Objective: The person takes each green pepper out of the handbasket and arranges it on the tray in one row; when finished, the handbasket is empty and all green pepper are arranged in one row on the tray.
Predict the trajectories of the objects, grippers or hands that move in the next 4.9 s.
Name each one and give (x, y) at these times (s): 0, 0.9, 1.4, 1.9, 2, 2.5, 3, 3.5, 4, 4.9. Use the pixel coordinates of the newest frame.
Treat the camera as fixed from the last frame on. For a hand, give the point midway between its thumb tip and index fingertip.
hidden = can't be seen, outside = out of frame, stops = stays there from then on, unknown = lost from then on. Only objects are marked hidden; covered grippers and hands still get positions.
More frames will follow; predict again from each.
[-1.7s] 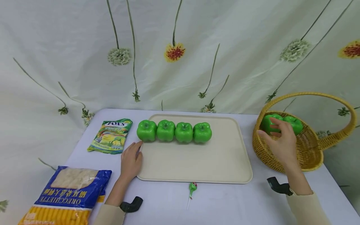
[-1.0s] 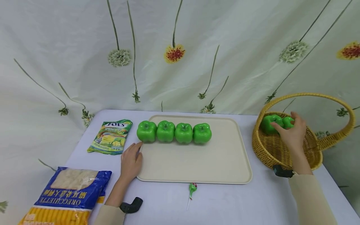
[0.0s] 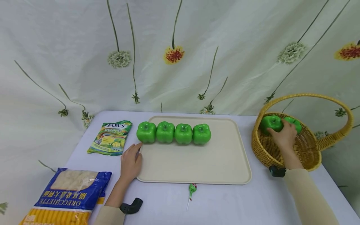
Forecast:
green bell pepper: (271, 124) (271, 123) (270, 123) (272, 124) (273, 125) (294, 128) (280, 128) (237, 124) (222, 132) (220, 134)
right hand: (269, 123) (269, 124) (267, 124) (271, 125) (273, 125) (294, 131) (281, 131) (237, 126) (221, 133) (218, 134)

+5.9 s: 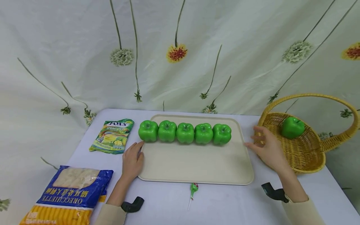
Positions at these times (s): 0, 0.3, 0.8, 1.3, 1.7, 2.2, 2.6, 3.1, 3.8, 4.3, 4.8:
green bell pepper: (292, 128) (292, 128) (292, 128) (292, 128) (292, 128) (292, 128) (292, 127) (294, 125) (306, 130) (287, 136) (251, 131)
right hand: (243, 135) (277, 123) (307, 102) (301, 105) (295, 112) (290, 121) (290, 121) (292, 119) (306, 125) (285, 132) (249, 128)

